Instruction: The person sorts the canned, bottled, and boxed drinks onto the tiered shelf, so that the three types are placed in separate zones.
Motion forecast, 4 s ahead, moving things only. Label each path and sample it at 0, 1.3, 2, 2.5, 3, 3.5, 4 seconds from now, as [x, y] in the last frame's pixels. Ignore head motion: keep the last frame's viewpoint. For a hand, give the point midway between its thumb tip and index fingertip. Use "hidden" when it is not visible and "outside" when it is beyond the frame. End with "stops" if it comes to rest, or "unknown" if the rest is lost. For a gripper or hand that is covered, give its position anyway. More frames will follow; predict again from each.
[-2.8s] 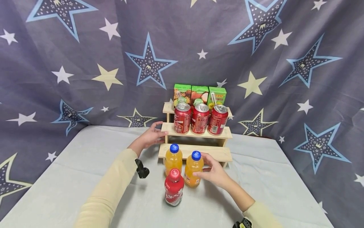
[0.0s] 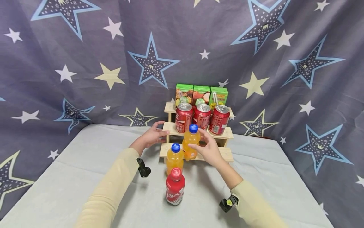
orange juice bottle with blue cap: [191, 142] [186, 137] stops
right hand: [189, 136] [186, 130] [185, 148] [175, 155] [173, 155] [174, 154] [179, 154]

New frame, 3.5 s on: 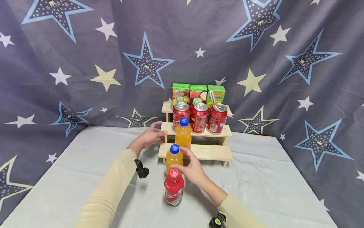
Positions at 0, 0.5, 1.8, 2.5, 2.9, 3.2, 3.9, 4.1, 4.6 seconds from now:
orange juice bottle with blue cap: [175, 161] [180, 162] [200, 153] [203, 141] [201, 139] stops
right hand: [171, 155] [177, 155] [199, 146] [202, 134] [200, 133] stops

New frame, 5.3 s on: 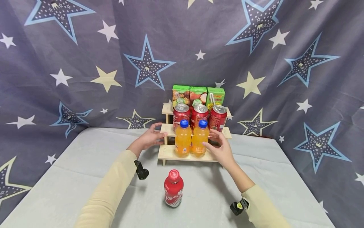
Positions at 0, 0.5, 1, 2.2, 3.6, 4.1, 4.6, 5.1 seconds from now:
red drink bottle with red cap: [173, 189] [173, 189] [173, 189] [173, 189] [203, 166] [218, 155] [224, 142] [220, 140]
right hand: [203, 136] [202, 146] [192, 158] [169, 185] [199, 162] [215, 152] [221, 138] [217, 137]

